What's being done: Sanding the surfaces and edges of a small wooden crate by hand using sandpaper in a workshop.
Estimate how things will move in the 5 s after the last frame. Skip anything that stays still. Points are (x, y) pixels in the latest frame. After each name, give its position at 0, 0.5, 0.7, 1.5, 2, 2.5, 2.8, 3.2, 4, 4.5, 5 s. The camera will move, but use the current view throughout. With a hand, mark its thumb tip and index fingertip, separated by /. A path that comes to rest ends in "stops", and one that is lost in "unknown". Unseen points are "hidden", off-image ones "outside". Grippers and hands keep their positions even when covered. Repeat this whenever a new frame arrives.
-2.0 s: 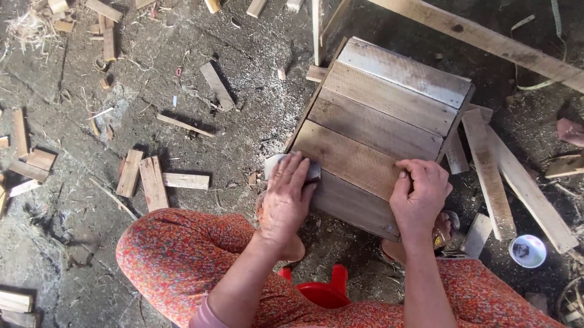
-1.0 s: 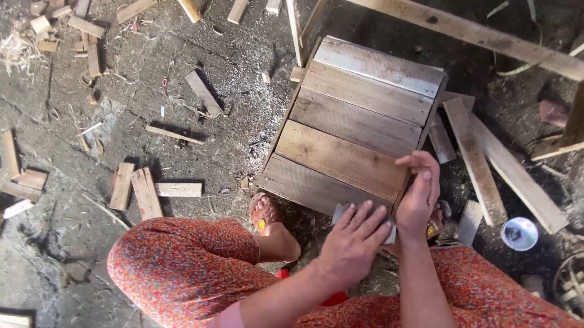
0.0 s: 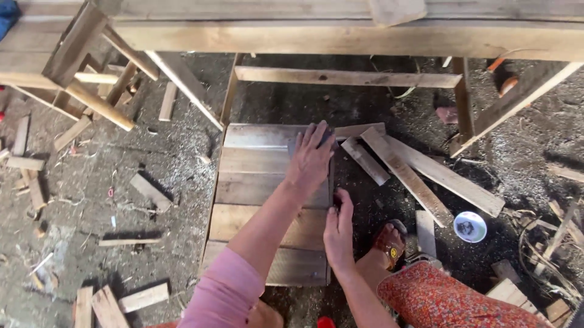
small slatted wooden crate: (269, 196) (272, 199) (279, 199) (273, 200) (266, 202) (276, 205) (276, 205) (271, 199) (273, 199) (273, 197) (245, 193)
piece of sandpaper: (308, 142) (242, 150) (215, 154) (261, 220) (298, 274) (307, 295) (367, 197) (327, 171) (345, 152) (377, 253) (368, 226)
left hand: (332, 153)/(334, 137) (222, 143)/(223, 131) (247, 151)/(246, 137) (202, 275)/(208, 260) (302, 289)/(314, 265) (296, 289)/(302, 279) (291, 275)/(270, 239) (287, 270)/(275, 235) (293, 276)/(275, 234) (272, 297)/(275, 308) (180, 235)/(197, 213)
right hand: (332, 210)/(338, 190) (332, 210)/(333, 191) (333, 209)/(336, 190) (336, 210)/(338, 190) (343, 210)/(339, 192) (323, 310)/(302, 281) (363, 207)/(365, 194) (344, 174)/(328, 165) (349, 173)/(344, 151) (368, 266)/(362, 255) (365, 232)/(367, 214)

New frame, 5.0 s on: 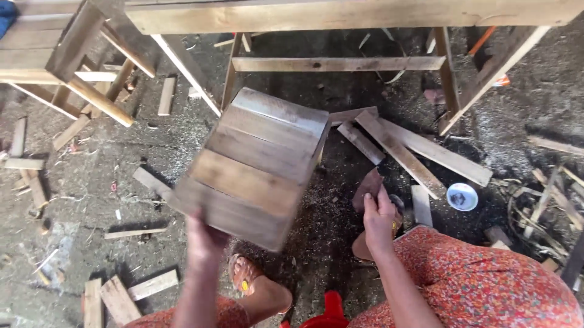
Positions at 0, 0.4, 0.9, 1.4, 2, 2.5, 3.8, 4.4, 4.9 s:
small slatted wooden crate: (253, 166) (231, 170) (231, 170) (232, 171) (227, 169) (231, 163) (248, 177) (248, 181) (244, 182)
piece of sandpaper: (368, 190) (308, 177) (308, 179) (300, 170) (237, 246) (313, 126) (322, 195) (333, 230) (327, 212)
left hand: (196, 201)/(208, 188) (157, 183)/(169, 189) (161, 179)/(176, 185) (156, 185)/(172, 187) (152, 191)/(172, 190) (186, 207)/(175, 199) (283, 216)/(260, 181) (291, 223)/(267, 188) (307, 228)/(305, 205)
right hand: (366, 195)/(367, 179) (300, 182)/(301, 164) (304, 188)/(307, 173) (301, 186)/(296, 174) (270, 243)/(251, 232) (308, 140)/(308, 129) (321, 207)/(321, 185) (342, 244)/(334, 225) (331, 224)/(332, 203)

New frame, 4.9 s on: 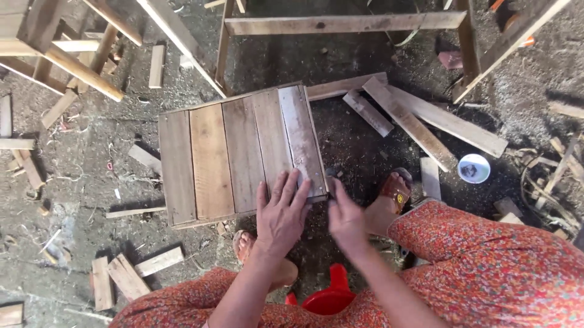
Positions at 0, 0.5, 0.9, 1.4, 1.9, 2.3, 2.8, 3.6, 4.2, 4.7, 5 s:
small slatted wooden crate: (242, 155) (250, 151) (254, 150) (242, 154) (242, 151) (240, 152) (242, 154) (228, 177) (222, 175) (219, 185) (215, 150)
piece of sandpaper: (331, 186) (323, 189) (318, 190) (322, 188) (323, 194) (320, 190) (350, 171) (311, 157) (306, 163) (291, 113) (311, 133)
left hand: (311, 203)/(309, 179) (313, 203)/(309, 178) (314, 206)/(309, 180) (321, 211)/(323, 212) (318, 202)/(322, 202) (323, 212)/(316, 200) (234, 206)/(257, 193) (227, 234)/(253, 211) (211, 281)/(223, 258) (189, 215)/(194, 203) (168, 167)/(168, 154)
right hand: (335, 198)/(337, 176) (321, 200)/(323, 181) (319, 205)/(322, 183) (324, 203)/(326, 181) (328, 203)/(326, 185) (324, 212)/(326, 185) (344, 182)/(350, 164) (313, 171)/(310, 151) (303, 170)/(304, 154) (295, 121)/(291, 108) (316, 140)/(308, 125)

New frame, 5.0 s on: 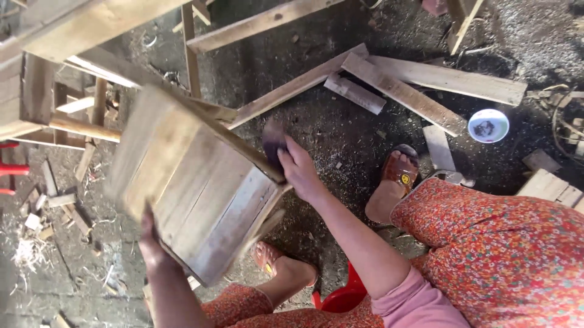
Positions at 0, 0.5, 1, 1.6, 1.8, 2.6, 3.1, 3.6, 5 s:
small slatted wooden crate: (196, 182) (206, 172) (199, 164) (200, 171) (193, 171) (191, 177) (197, 152) (195, 167) (187, 179)
piece of sandpaper: (275, 146) (288, 178) (302, 178) (295, 171) (275, 178) (282, 125) (246, 146) (244, 153) (255, 140)
left hand: (152, 213)/(156, 198) (204, 207)/(182, 185) (197, 205)/(175, 187) (202, 198)/(183, 183) (202, 200)/(182, 184) (269, 216)/(254, 188) (258, 215)/(227, 189) (256, 222)/(222, 189) (178, 245)/(189, 230)
right hand: (280, 152)/(272, 138) (296, 193)/(289, 178) (307, 194)/(302, 174) (296, 181)/(287, 175) (293, 198)/(277, 177) (288, 145)/(283, 134) (262, 157)/(251, 150) (261, 163)/(250, 154) (267, 155)/(256, 147)

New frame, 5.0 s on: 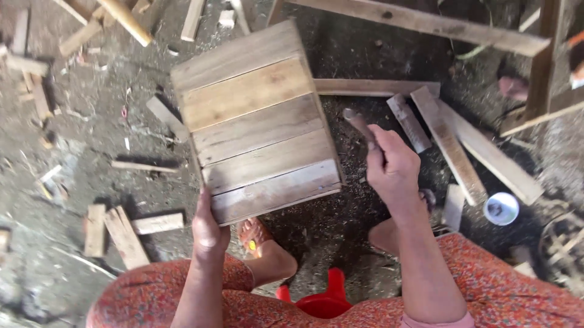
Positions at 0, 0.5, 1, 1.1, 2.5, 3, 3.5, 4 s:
small slatted wooden crate: (257, 126) (246, 139) (252, 132) (247, 138) (245, 136) (248, 131) (261, 142) (259, 137)
piece of sandpaper: (360, 126) (286, 102) (247, 137) (220, 211) (273, 224) (240, 252) (353, 179) (321, 183)
left hand: (205, 188)/(218, 177) (189, 200)/(209, 181) (195, 200)/(213, 181) (185, 201)/(210, 182) (193, 205)/(198, 208) (213, 214)/(198, 189) (233, 230)/(231, 210) (225, 220)/(213, 196)
right hand: (363, 147)/(357, 134) (278, 127)/(290, 131) (275, 166)/(273, 166) (244, 220)/(225, 210) (295, 238)/(273, 217) (259, 261)/(253, 252) (362, 212)/(358, 182) (335, 213)/(332, 182)

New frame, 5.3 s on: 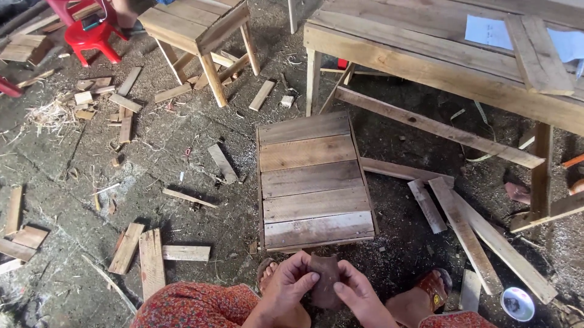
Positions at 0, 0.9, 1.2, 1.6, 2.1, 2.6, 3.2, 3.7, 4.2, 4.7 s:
piece of sandpaper: (324, 281) (321, 289) (316, 280) (308, 225) (301, 224) (317, 224) (343, 224) (296, 227) (282, 219) (304, 198)
left hand: (317, 275)/(317, 272) (322, 278)/(327, 260) (309, 274)/(324, 265) (308, 241)/(311, 229) (293, 247)/(314, 214) (322, 240)/(326, 214) (351, 240)/(358, 220) (292, 242)/(308, 231) (286, 218)/(285, 204) (311, 210)/(314, 197)
right hand: (335, 283)/(326, 275) (334, 273)/(338, 278) (343, 267)/(343, 268) (359, 242)/(375, 216) (354, 246)/(359, 215) (351, 247)/(371, 211) (362, 247)/(374, 209) (356, 245)/(369, 214) (358, 248)/(370, 218) (354, 244)/(365, 213)

